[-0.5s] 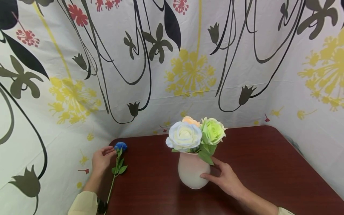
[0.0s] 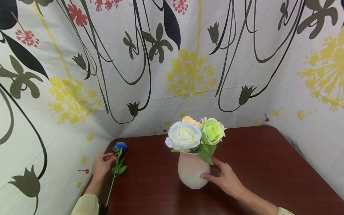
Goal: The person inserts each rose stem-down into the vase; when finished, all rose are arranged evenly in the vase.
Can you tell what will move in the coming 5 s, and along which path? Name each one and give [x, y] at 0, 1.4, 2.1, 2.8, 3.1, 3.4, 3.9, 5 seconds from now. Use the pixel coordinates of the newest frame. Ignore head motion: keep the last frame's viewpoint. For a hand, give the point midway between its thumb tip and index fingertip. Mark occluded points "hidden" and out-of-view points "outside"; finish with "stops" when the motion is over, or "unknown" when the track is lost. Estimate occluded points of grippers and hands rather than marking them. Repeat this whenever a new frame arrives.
blue rose: [117, 165] [118, 165] [119, 148] [118, 129] [117, 121] [116, 115] [111, 106] [137, 104]
left hand: [117, 157] [120, 164] [120, 148] [123, 129] [123, 124] [122, 116] [118, 106] [147, 104]

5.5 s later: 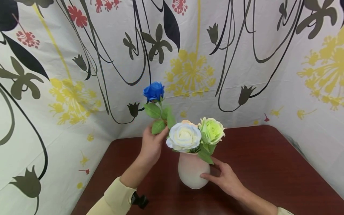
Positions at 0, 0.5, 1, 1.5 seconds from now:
blue rose: [163, 118] [179, 122] [164, 127] [168, 129]
left hand: [172, 123] [172, 139] [167, 131] [174, 133]

